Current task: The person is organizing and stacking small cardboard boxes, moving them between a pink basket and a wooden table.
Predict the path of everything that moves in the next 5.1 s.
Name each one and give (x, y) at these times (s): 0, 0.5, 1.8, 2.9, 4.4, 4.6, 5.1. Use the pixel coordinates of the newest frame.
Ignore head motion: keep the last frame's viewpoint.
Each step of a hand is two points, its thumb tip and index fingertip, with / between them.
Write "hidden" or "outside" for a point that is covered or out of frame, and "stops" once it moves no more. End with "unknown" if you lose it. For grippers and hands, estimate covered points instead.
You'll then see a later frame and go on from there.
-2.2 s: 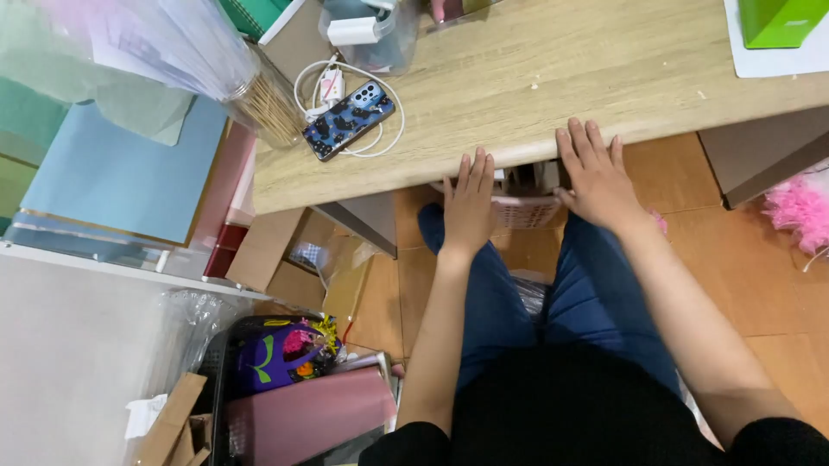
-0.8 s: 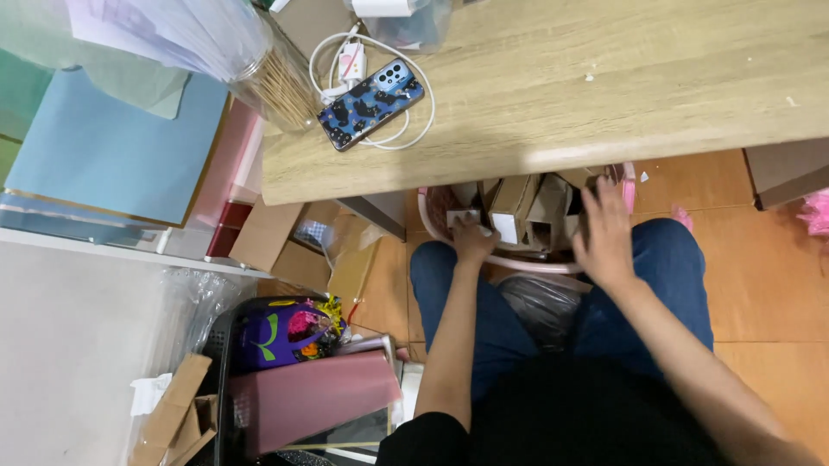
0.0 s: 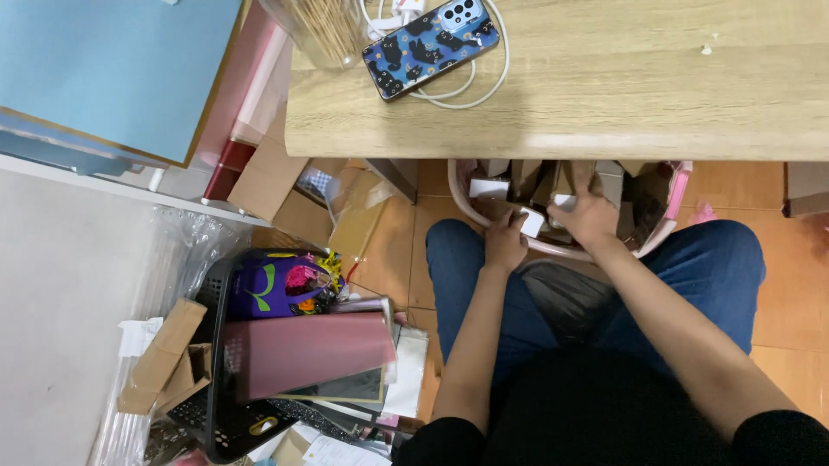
brown cardboard box with white foam end: (570, 188) (655, 194) (595, 196) (539, 191) (580, 197) (593, 195) (610, 193)
small narrow cardboard box: (525, 217) (546, 202) (530, 212) (489, 185) (499, 192) (515, 186) (533, 181)
grey-beige open-ended cardboard box: (609, 188) (609, 188) (609, 188) (634, 190) (612, 192) (617, 206) (617, 206)
left hand: (524, 237)/(528, 214) (519, 232)/(521, 213) (553, 221)/(515, 192) (540, 211)/(513, 178) (559, 228)/(531, 189) (578, 224)/(551, 188) (602, 206)/(573, 168)
right hand: (542, 202)/(576, 163) (695, 187)/(716, 176) (584, 225)/(613, 195) (631, 209)/(663, 185) (604, 238)/(626, 212) (626, 248)/(641, 231) (664, 271)/(662, 264)

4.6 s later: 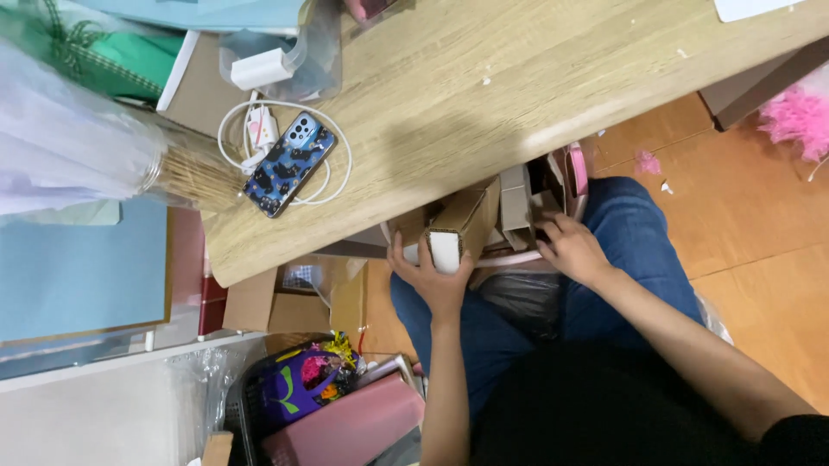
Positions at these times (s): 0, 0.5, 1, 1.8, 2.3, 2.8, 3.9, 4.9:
brown cardboard box with white foam end: (462, 223) (477, 215) (443, 233) (407, 235) (451, 232) (443, 245) (481, 236) (460, 251)
small narrow cardboard box: (409, 237) (423, 225) (382, 250) (368, 246) (385, 245) (392, 237) (431, 246) (431, 246)
grey-beige open-ended cardboard box: (516, 205) (516, 205) (516, 205) (529, 184) (519, 187) (541, 212) stops
left hand: (467, 248)/(427, 231) (480, 225)/(439, 207) (438, 251)/(400, 233) (410, 234)/(378, 234) (455, 228)/(429, 223) (381, 246)/(351, 250) (537, 244)/(534, 225) (649, 237)/(633, 227)
right hand: (535, 243)/(542, 222) (568, 253)/(568, 245) (557, 238)/(556, 220) (546, 234)/(542, 209) (544, 233)/(537, 206) (544, 255)/(529, 228) (699, 262)/(704, 245) (743, 271)/(762, 260)

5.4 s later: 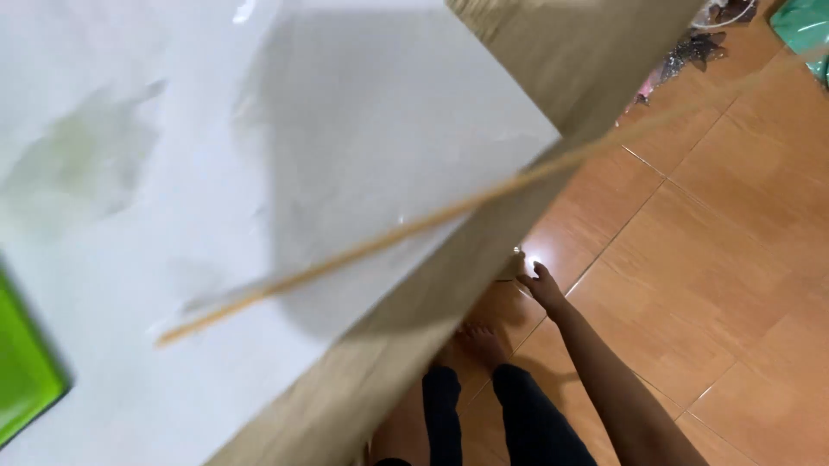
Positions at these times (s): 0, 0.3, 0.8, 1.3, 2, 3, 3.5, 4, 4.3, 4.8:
pink plastic basket: (286, 418) (286, 418) (286, 418) (286, 418) (286, 418) (286, 418) (268, 439) (304, 424) (367, 398) (437, 372)
taped tan cardboard box: (508, 265) (519, 291) (539, 338) outside outside outside (449, 439) stops
left hand: (438, 260)/(432, 257) (427, 276)/(438, 264) (492, 321)/(473, 306) outside outside outside outside outside outside outside/(338, 441)
right hand: (516, 276)/(538, 263) (532, 279)/(556, 266) (600, 370)/(602, 359) outside outside outside (332, 396)/(358, 355) (444, 316)/(461, 298) (541, 357)/(548, 329) (662, 443)/(696, 433)

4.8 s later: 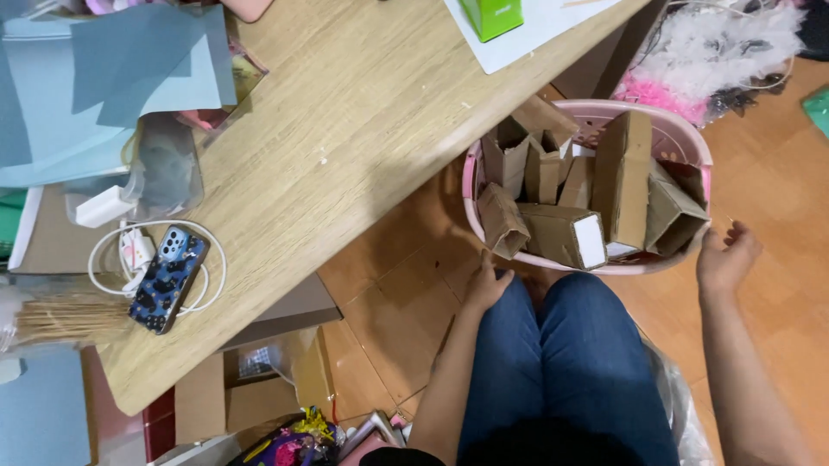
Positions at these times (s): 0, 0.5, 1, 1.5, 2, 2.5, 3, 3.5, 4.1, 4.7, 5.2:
brown cardboard box with white foam end: (561, 234) (562, 218) (664, 183) (615, 150) (569, 162) stops
small narrow cardboard box: (501, 220) (501, 220) (499, 213) (490, 201) (470, 240) (468, 235) (283, 170) (267, 172) stops
wide pale cardboard box: (505, 158) (505, 158) (505, 158) (505, 158) (505, 158) (505, 158) (505, 158) (492, 157) (537, 146) (564, 212) (338, 136)
left hand: (510, 274)/(486, 243) (495, 253)/(481, 233) (519, 245)/(486, 206) (496, 225)/(461, 197) (419, 244)/(440, 250) (418, 258)/(449, 250) (317, 224)/(280, 189) (329, 252)/(282, 206) (329, 250)/(264, 223) (569, 291)/(454, 216) (416, 180)/(314, 228)
right hand: (707, 232)/(728, 226) (574, 241)/(610, 200) (698, 214)/(764, 194) (596, 202)/(666, 183) (544, 263)/(597, 204) (516, 283)/(535, 231) (346, 215)/(331, 195) (496, 166)/(504, 137) (552, 166)/(582, 143) (641, 142)/(619, 150) (520, 225)/(515, 180)

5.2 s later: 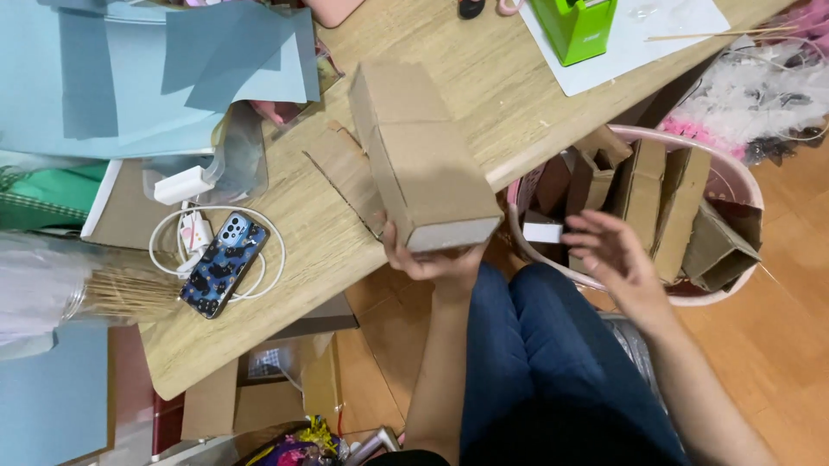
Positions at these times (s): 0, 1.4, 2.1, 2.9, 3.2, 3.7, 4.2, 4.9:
brown cardboard box with white foam end: (637, 194) (637, 194) (631, 191) (645, 206) (678, 216) (608, 149) (473, 113) (377, 128)
wide pale cardboard box: (422, 155) (434, 212) stops
long brown cardboard box: (589, 188) (729, 179) (479, 103) (461, 93) (444, 105) stops
left hand: (494, 206)/(400, 244) (572, 266)/(541, 222) (492, 175)/(441, 136) (499, 187)/(487, 155) (535, 276)/(532, 250) (482, 236)/(477, 215) (422, 213)/(419, 195) (381, 224)/(345, 209)
right hand: (586, 259)/(584, 214) (798, 203)/outside (588, 240)/(631, 207) (645, 241)/(683, 225) (713, 275)/(724, 270) (635, 264)/(696, 231) (528, 206)/(516, 172) (410, 212)/(377, 197)

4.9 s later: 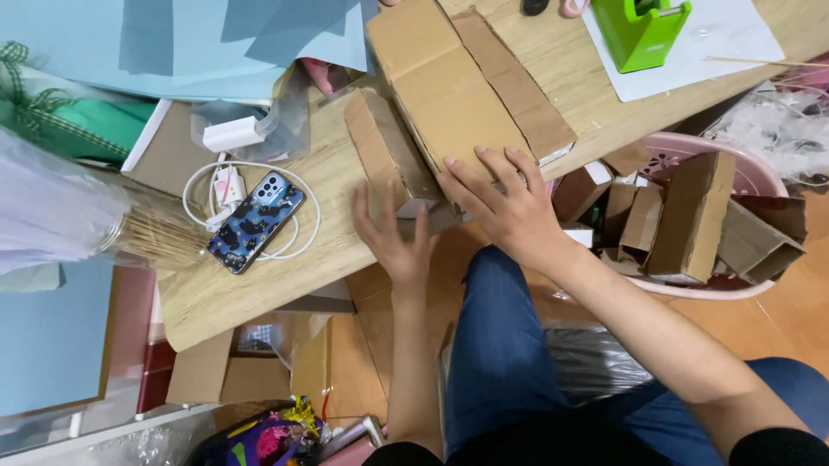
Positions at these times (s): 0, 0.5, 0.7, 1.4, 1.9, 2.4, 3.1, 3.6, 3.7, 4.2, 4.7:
brown cardboard box with white foam end: (447, 97) (507, 120) stops
taped tan cardboard box: (690, 216) (690, 216) (705, 203) (718, 221) outside (462, 69) (457, 87) stops
grey-beige open-ended cardboard box: (755, 242) (755, 242) (755, 242) (755, 242) (755, 242) (755, 242) (766, 215) (769, 240) (792, 237) (767, 230) (692, 147)
left hand: (426, 202)/(394, 181) (425, 237)/(388, 227) (541, 292)/(532, 271) (658, 306)/(670, 279) (737, 281)/(752, 225) (477, 205)/(439, 166) (624, 305)/(629, 278) (647, 327)/(659, 289) (639, 315)/(650, 272) (670, 303)/(655, 248) (655, 257)/(605, 206)
right hand: (470, 187)/(441, 166) (602, 208)/(624, 171) (685, 264)/(722, 244) (736, 291)/(738, 297) outside/(811, 225) (526, 151)/(521, 105) (694, 257)/(750, 241) (784, 274)/outside (821, 268)/outside outside (681, 286)/(695, 250)

